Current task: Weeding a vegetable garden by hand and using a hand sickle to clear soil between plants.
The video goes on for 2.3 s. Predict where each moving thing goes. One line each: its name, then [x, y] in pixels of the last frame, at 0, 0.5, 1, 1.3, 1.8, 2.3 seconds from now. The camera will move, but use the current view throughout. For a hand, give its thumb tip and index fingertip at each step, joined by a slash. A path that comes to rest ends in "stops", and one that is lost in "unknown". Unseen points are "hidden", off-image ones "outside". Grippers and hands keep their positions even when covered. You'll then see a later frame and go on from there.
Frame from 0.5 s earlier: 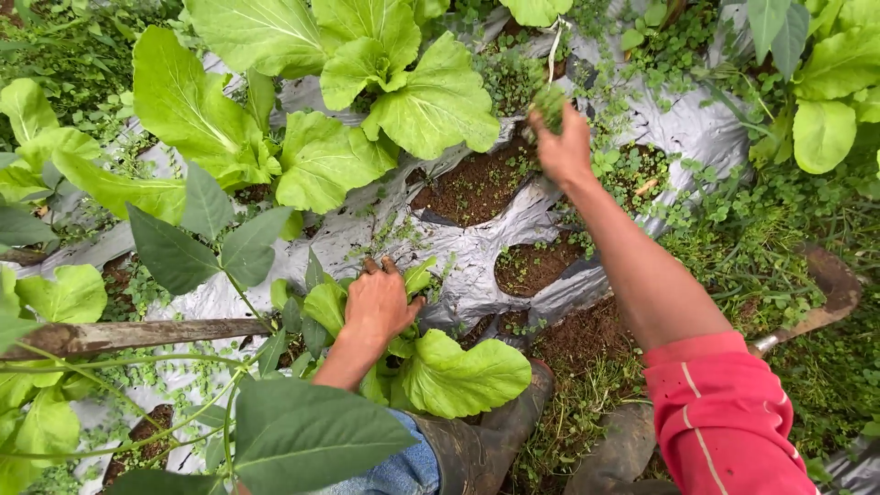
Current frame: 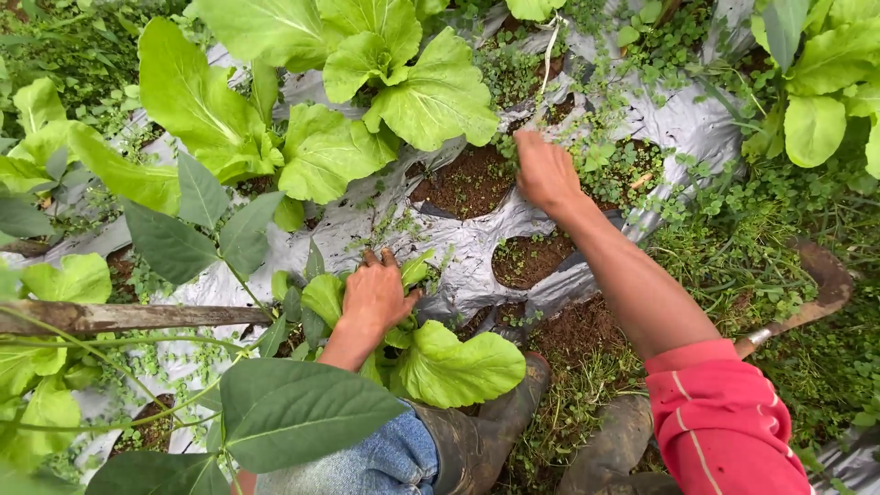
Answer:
bunch of small green weeds: [517, 146] [535, 167] [526, 151] [517, 145] [567, 152] [557, 173]
right hand: [533, 172]/[520, 155] [558, 180]/[555, 163] [531, 173]/[542, 149] [538, 164]/[539, 147] [546, 181]/[566, 160] [566, 197]/[574, 184]

